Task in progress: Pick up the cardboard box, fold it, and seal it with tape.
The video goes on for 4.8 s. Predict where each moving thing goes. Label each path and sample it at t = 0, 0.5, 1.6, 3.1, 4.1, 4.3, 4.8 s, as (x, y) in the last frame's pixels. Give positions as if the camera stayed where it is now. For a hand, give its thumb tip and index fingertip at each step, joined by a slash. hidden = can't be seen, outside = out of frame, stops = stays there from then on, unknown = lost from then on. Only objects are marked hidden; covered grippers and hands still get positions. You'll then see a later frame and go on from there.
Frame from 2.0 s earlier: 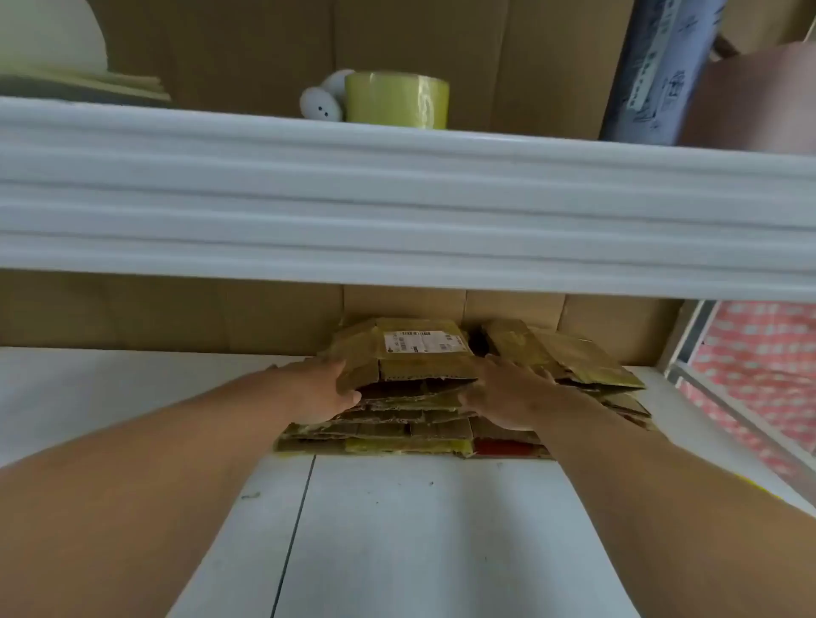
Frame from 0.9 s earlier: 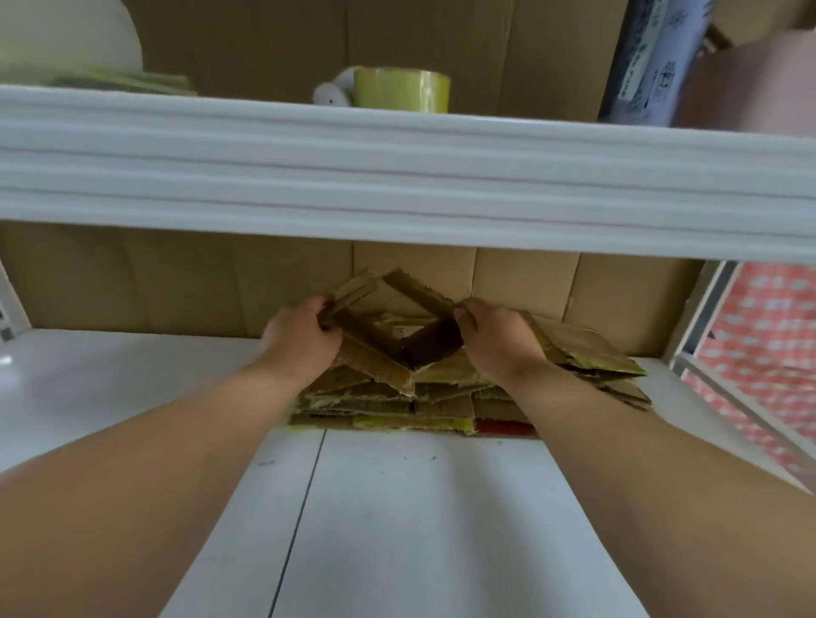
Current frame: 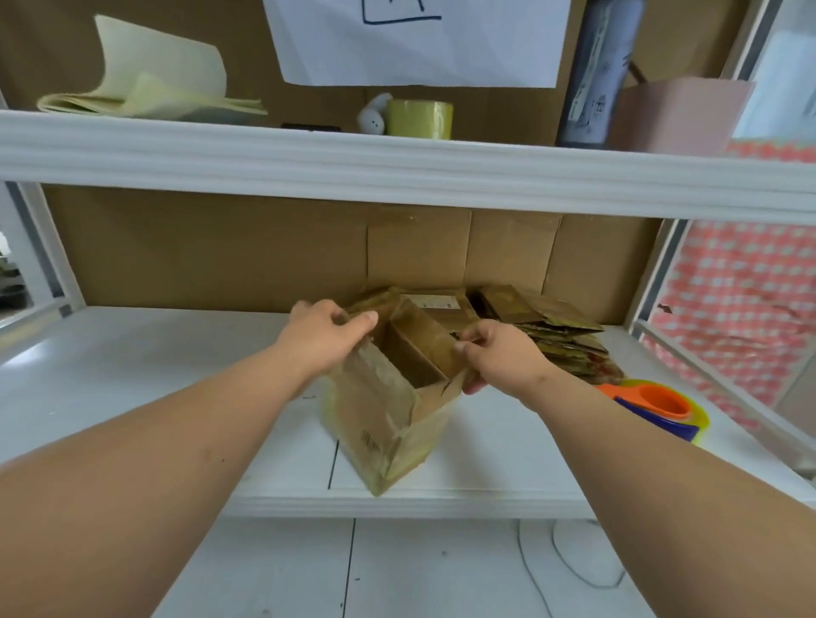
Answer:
small brown cardboard box: (393, 395) (402, 413) (416, 418) (424, 406) (426, 396) stops
orange and blue tape dispenser: (657, 409) (657, 409) (657, 409) (657, 409) (642, 405) (646, 408) (634, 382)
left hand: (373, 310)/(350, 321) (399, 352)/(375, 360) (377, 374)/(376, 337) (417, 335)/(421, 317) (579, 386)/(572, 373) (575, 385)/(570, 371) (574, 337)/(570, 323)
right hand: (456, 342)/(455, 341) (437, 357)/(461, 349) (446, 379)/(449, 347) (497, 348)/(490, 348) (629, 424)/(644, 413) (633, 422)/(643, 417) (620, 401)/(625, 388)

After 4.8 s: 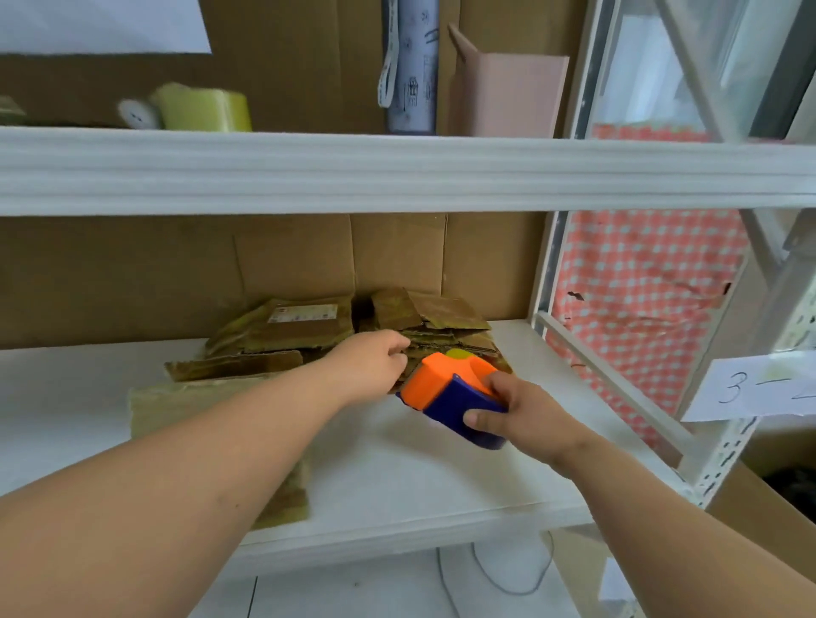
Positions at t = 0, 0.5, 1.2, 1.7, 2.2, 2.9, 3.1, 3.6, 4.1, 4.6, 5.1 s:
small brown cardboard box: (210, 405) (210, 405) (210, 405) (210, 405) (210, 405) (210, 405) (210, 405) (209, 461) (208, 464) (221, 461) (231, 462)
orange and blue tape dispenser: (459, 398) (335, 385) (163, 355) (178, 326) (293, 350) (297, 361) (297, 363) (288, 372) (281, 371) (285, 371) (290, 374)
left hand: (406, 350)/(412, 332) (314, 333)/(319, 341) (175, 311)/(187, 315) (180, 297)/(184, 302) (103, 333)/(113, 342) (131, 361)/(145, 371) (137, 369)/(137, 374) (126, 377)/(127, 383) (115, 397)/(127, 400) (129, 422)/(131, 425) (142, 465)/(153, 441)
right hand: (459, 417)/(468, 400) (379, 397)/(386, 372) (260, 343)/(301, 348) (246, 284)/(305, 319) (319, 297)/(366, 330) (310, 318)/(363, 348) (308, 321)/(361, 349) (295, 334)/(341, 355) (285, 337)/(335, 353) (284, 341)/(337, 355) (290, 347)/(343, 359)

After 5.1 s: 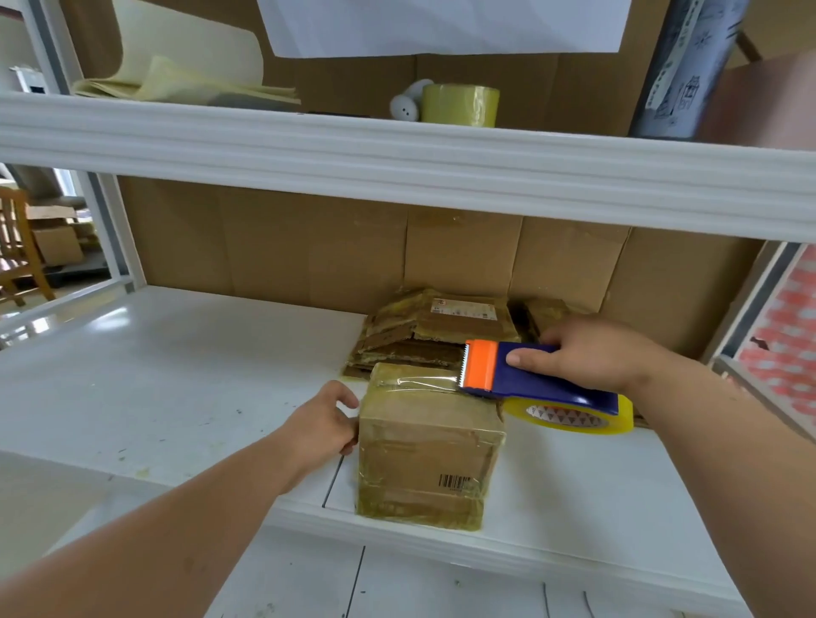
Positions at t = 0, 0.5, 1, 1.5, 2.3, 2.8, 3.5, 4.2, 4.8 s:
small brown cardboard box: (427, 446) (431, 455) (433, 456) (437, 456) (449, 460) (459, 464) (460, 468) (469, 467) (450, 462)
orange and blue tape dispenser: (546, 385) (549, 391) (575, 389) (638, 418) (614, 422) (585, 436) (588, 452) (613, 467) (564, 467)
left hand: (349, 426)/(356, 407) (470, 419)/(428, 343) (465, 429)/(425, 343) (463, 427)/(442, 351) (482, 443)/(477, 370) (477, 478)/(477, 385) (472, 481)/(478, 394) (473, 491)/(477, 398) (439, 427)/(459, 384)
right hand: (505, 349)/(548, 371) (514, 353)/(555, 377) (535, 342)/(574, 370) (610, 366)/(616, 398) (603, 400)/(624, 418) (548, 401)/(572, 413) (533, 408)/(574, 425) (563, 417)/(606, 439) (550, 456)/(571, 429)

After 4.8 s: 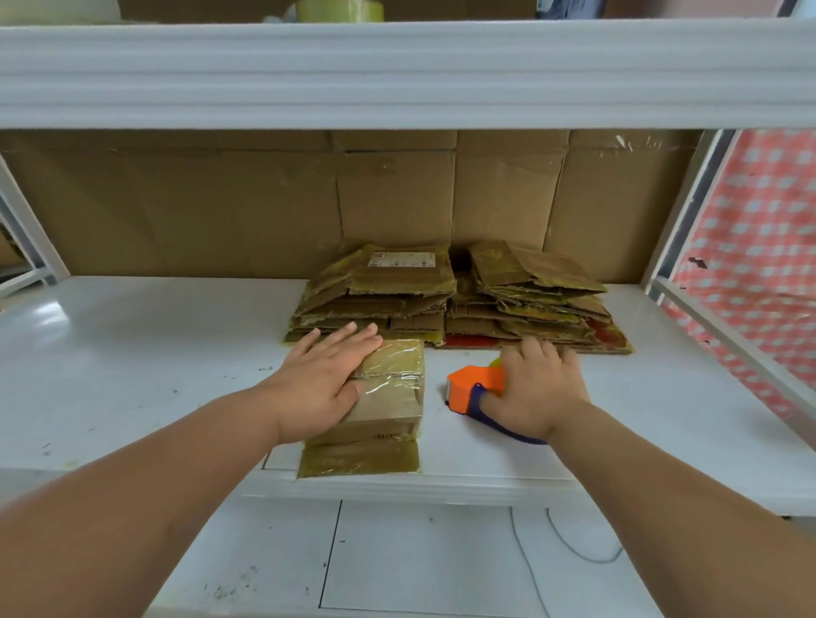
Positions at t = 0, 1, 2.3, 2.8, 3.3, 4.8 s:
orange and blue tape dispenser: (491, 398) (515, 383) (515, 383) (515, 383) (499, 387) (471, 375)
left hand: (364, 376)/(384, 331) (311, 340)/(312, 346) (358, 339)/(338, 304) (378, 372)/(367, 336) (374, 377)/(373, 357) (394, 355)/(404, 364)
right hand: (480, 390)/(503, 363) (399, 352)/(422, 338) (378, 350)/(395, 332) (395, 365)/(411, 343) (499, 416)/(512, 403) (463, 355)/(494, 370)

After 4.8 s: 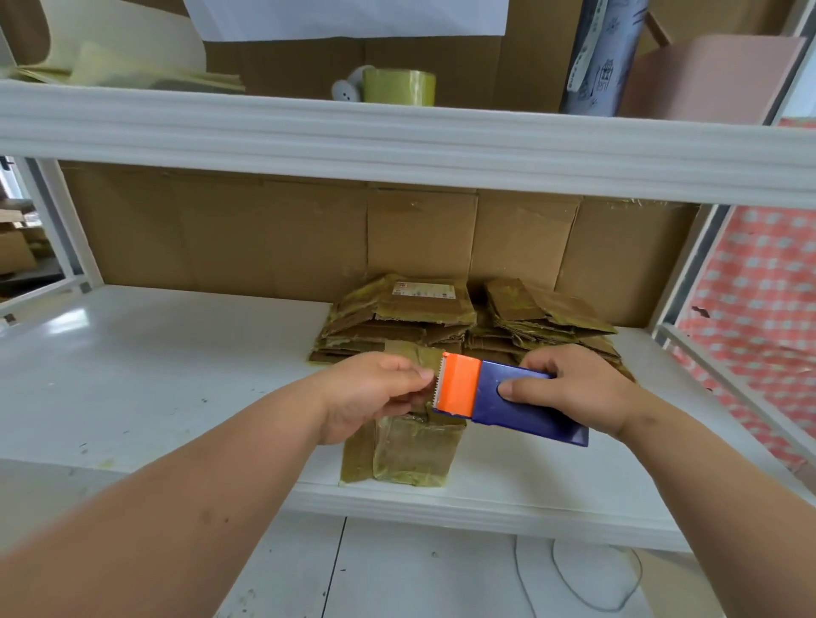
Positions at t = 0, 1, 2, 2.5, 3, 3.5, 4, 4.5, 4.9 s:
small brown cardboard box: (411, 431) (411, 431) (410, 413) (413, 412) (399, 419) (400, 421) (404, 420) (415, 416) (412, 409)
orange and blue tape dispenser: (507, 399) (498, 392) (523, 403) (527, 414) (498, 417) (496, 418) (506, 416) (533, 398) (560, 401)
left hand: (431, 378)/(439, 387) (422, 385)/(428, 388) (360, 375)/(362, 389) (373, 400)/(371, 415) (367, 429)/(361, 439) (391, 373)/(391, 340) (402, 426)/(400, 373) (410, 421)/(407, 378) (403, 409)/(405, 372)
right hand: (495, 382)/(522, 398) (485, 379)/(502, 382) (496, 379)/(520, 401) (485, 386)/(512, 407) (461, 401)/(485, 412) (464, 402)/(485, 414) (476, 392)/(493, 409) (505, 373)/(527, 394) (533, 392)/(551, 403)

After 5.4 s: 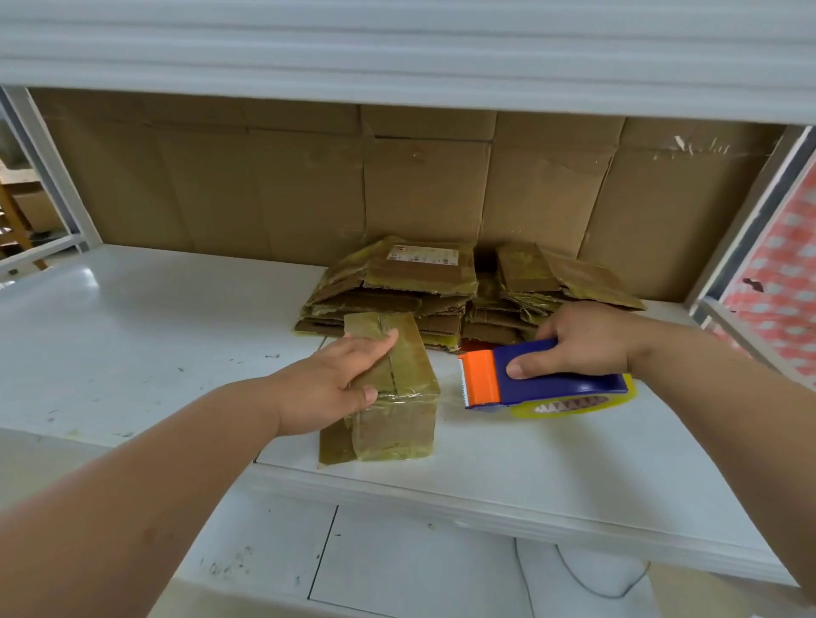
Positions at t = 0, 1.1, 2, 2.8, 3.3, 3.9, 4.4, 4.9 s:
small brown cardboard box: (389, 389) (383, 381) (384, 380) (383, 385) (378, 380) (375, 388) stops
orange and blue tape dispenser: (546, 380) (534, 382) (513, 382) (518, 409) stops
left hand: (379, 389)/(400, 339) (391, 396)/(407, 347) (392, 396)/(408, 347) (383, 393)/(387, 348) (370, 382)/(354, 339) (323, 380)/(344, 356) (371, 392)/(358, 338) (362, 397)/(360, 343)
right hand: (500, 362)/(537, 370) (495, 373)/(539, 372) (470, 359)/(520, 374) (427, 410)/(410, 399) (375, 445)/(415, 381) (412, 417)/(412, 432) (380, 408)/(418, 422) (407, 408)/(416, 430)

